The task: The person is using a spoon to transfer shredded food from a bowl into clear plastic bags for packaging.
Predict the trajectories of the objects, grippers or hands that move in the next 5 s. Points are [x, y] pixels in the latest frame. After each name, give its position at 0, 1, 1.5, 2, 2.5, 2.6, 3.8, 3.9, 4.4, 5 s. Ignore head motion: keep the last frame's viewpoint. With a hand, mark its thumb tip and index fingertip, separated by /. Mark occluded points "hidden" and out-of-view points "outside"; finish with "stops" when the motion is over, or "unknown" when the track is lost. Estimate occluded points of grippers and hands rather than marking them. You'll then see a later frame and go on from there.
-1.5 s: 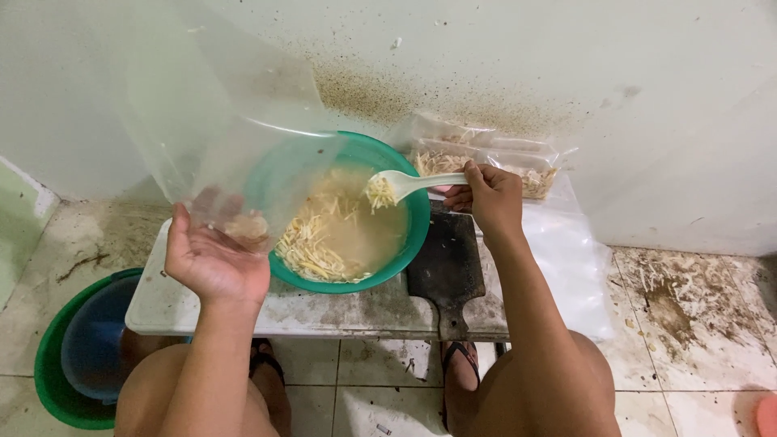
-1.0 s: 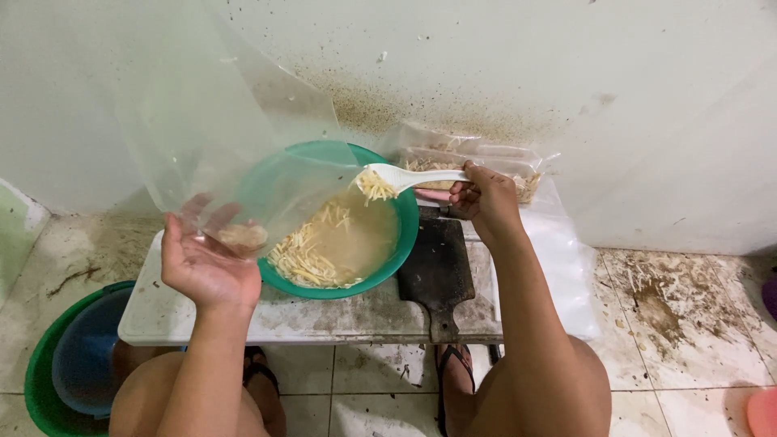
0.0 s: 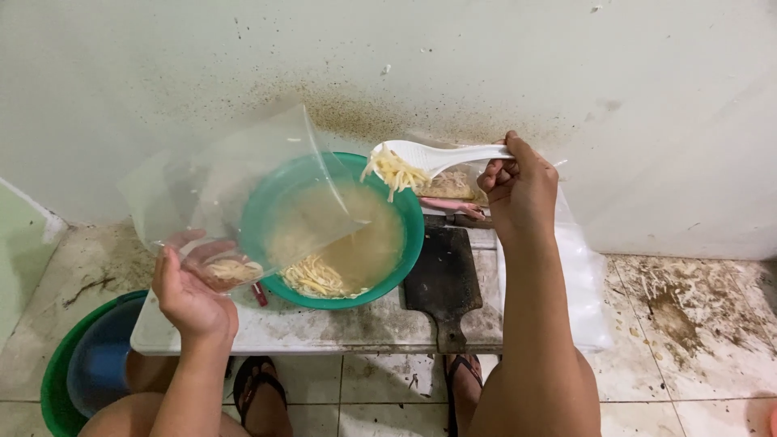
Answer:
white plastic spoon: [435, 159] [329, 218] [320, 233] [324, 224] [350, 205] [353, 204] [336, 216] [339, 211] [322, 216] [322, 234]
clear plastic bag: [243, 197] [308, 192] [311, 198] [314, 191] [309, 185] [307, 183] [312, 184] [316, 183] [319, 188] [324, 194]
left hand: [168, 250]/[193, 238] [225, 231]/[252, 211] [227, 235]/[256, 218] [234, 232]/[262, 216] [224, 233]/[252, 214] [222, 232]/[250, 214] [222, 231]/[251, 210] [224, 232]/[253, 213] [232, 231]/[258, 211] [243, 236]/[268, 219]
right hand: [514, 136]/[499, 147] [372, 192]/[362, 193] [373, 206]/[361, 210] [375, 201]/[365, 206] [402, 188]/[388, 189] [406, 181]/[391, 187] [388, 198]/[375, 197] [390, 198]/[378, 198] [381, 211]/[370, 205] [383, 223]/[375, 236]

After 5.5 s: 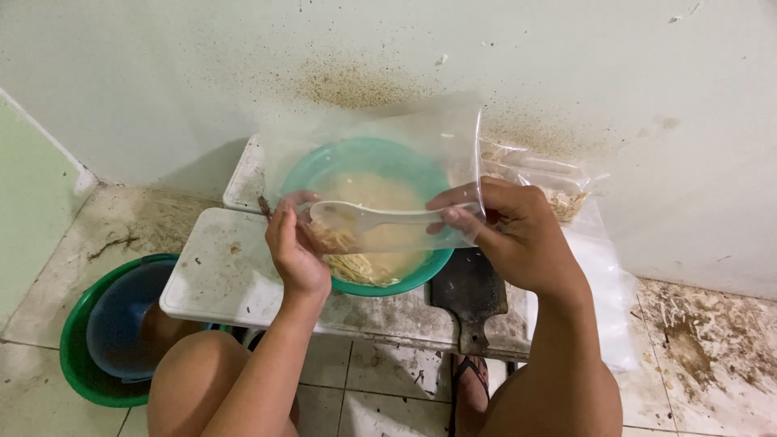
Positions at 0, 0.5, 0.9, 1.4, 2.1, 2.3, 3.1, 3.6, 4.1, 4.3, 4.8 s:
white plastic spoon: [384, 217] [401, 207] [387, 219] [388, 213] [391, 210] [395, 208] [401, 211] [532, 165] [437, 193] [418, 190] [414, 191]
clear plastic bag: [373, 178] [373, 176] [375, 179] [374, 176] [378, 179] [384, 184] [379, 180] [299, 141] [268, 127] [266, 125] [285, 127]
left hand: [287, 209]/[315, 201] [286, 208]/[313, 198] [293, 209]/[319, 202] [286, 208]/[314, 199] [289, 210]/[315, 202] [293, 207]/[320, 199] [285, 208]/[315, 200] [218, 199]/[253, 183] [220, 197]/[242, 180] [221, 194]/[242, 175] [235, 195]/[251, 174]
right hand: [446, 213]/[433, 208] [470, 201]/[457, 199] [444, 217]/[431, 212] [454, 208]/[441, 204] [454, 206]/[442, 205] [453, 208]/[443, 203] [469, 204]/[455, 201] [604, 176]/[597, 180] [462, 196]/[459, 190] [446, 197]/[442, 196] [432, 203]/[426, 198]

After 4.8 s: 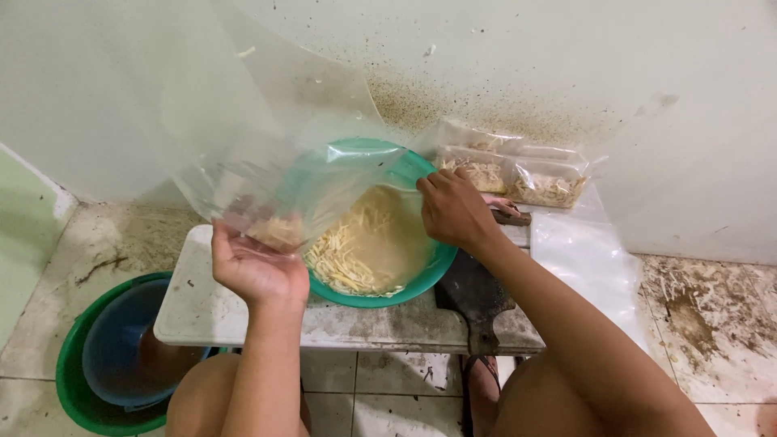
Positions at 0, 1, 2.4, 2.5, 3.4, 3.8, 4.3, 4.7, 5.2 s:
white plastic spoon: [410, 191] [412, 238] [439, 203] [442, 198] [413, 240] [417, 240] [424, 231] [428, 224] [411, 241]
right hand: [429, 202]/[423, 197] [429, 229]/[438, 231] [454, 201]/[462, 203] [456, 196]/[467, 198] [426, 234]/[437, 234] [428, 231]/[438, 233] [440, 220]/[446, 222] [444, 213]/[451, 214] [423, 234]/[431, 230]

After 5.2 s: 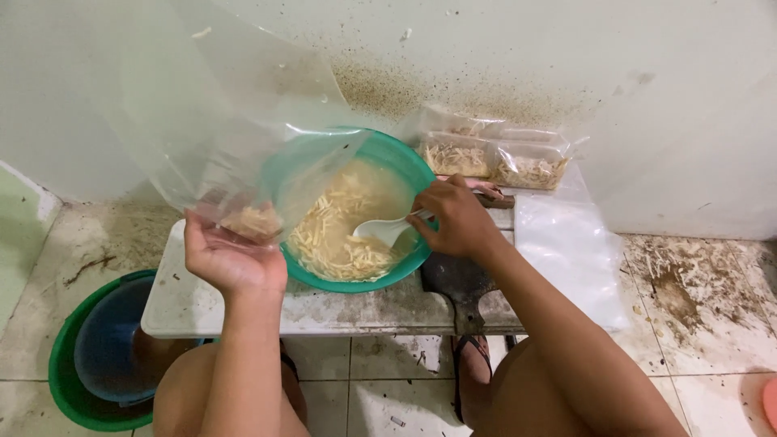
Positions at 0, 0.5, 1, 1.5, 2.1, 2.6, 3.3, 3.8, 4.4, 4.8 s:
white plastic spoon: [396, 226] [392, 221] [422, 180] [386, 171] [371, 204] [388, 221] [417, 201] [417, 214] [412, 226] [407, 225]
clear plastic bag: [231, 126] [228, 125] [247, 125] [263, 117] [248, 115] stops
left hand: [193, 206]/[209, 183] [192, 207]/[202, 181] [205, 203]/[223, 182] [227, 198]/[241, 176] [209, 199]/[226, 175] [207, 195]/[222, 172] [212, 200]/[228, 175] stops
right hand: [408, 219]/[416, 215] [408, 211]/[413, 213] [439, 177]/[448, 179] [396, 174]/[402, 177] [381, 206]/[386, 202] [399, 214]/[403, 209] [432, 193]/[440, 190] [429, 206]/[434, 200] [421, 212]/[430, 210] [417, 209]/[425, 210]

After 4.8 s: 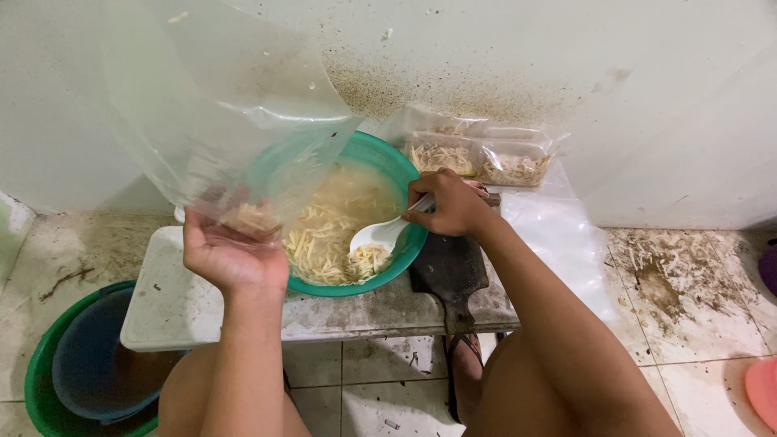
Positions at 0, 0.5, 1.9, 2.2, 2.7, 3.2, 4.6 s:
white plastic spoon: [393, 227] [393, 214] [365, 225] [374, 227] [386, 236] [389, 242] [350, 243]
clear plastic bag: [225, 119] [221, 119] [209, 123] [211, 123] [216, 125] [226, 124] [232, 126]
left hand: [192, 205]/[207, 182] [188, 200]/[206, 180] [172, 211]/[193, 190] [177, 208]/[199, 189] [179, 208]/[198, 188] [187, 206]/[208, 185] [192, 209]/[211, 186]
right hand: [403, 211]/[411, 212] [408, 200]/[415, 200] [384, 212]/[390, 217] [391, 210]/[396, 218] [399, 225]/[408, 221] [399, 233]/[416, 231] [365, 229]/[374, 230]

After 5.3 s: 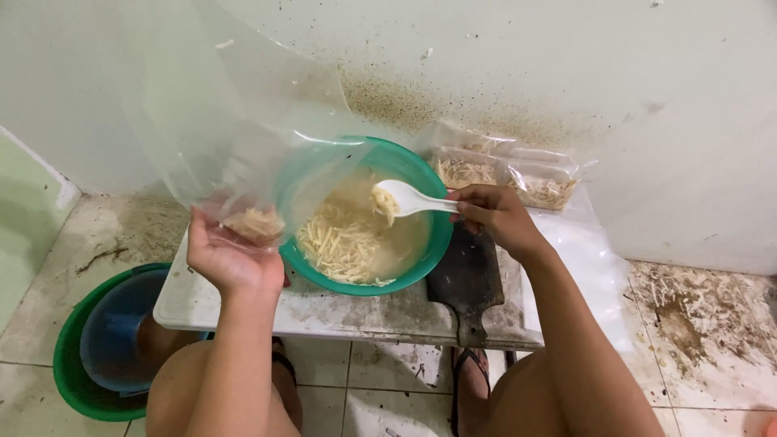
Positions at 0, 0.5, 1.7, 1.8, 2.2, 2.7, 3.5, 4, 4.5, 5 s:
white plastic spoon: [419, 202] [445, 211] [444, 205] [443, 212] [448, 214] [434, 236] [424, 244] [414, 240] [429, 220] [435, 218]
clear plastic bag: [243, 134] [273, 139] [291, 141] [291, 142] [290, 141] [290, 140] [289, 141] [284, 135] stops
left hand: [193, 207]/[219, 190] [221, 204]/[247, 189] [233, 206]/[257, 188] [234, 207]/[258, 189] [232, 206]/[257, 188] [233, 206]/[256, 188] [232, 206]/[256, 186] [232, 203]/[253, 184] [238, 199]/[261, 187] [240, 208]/[262, 189]
right hand: [459, 205]/[448, 198] [486, 188]/[467, 195] [486, 179]/[472, 189] [482, 183]/[468, 194] [474, 192]/[464, 203] [459, 208]/[452, 225] [455, 209]/[445, 226] [446, 204]/[437, 222] [472, 192]/[457, 201] [476, 191]/[454, 196]

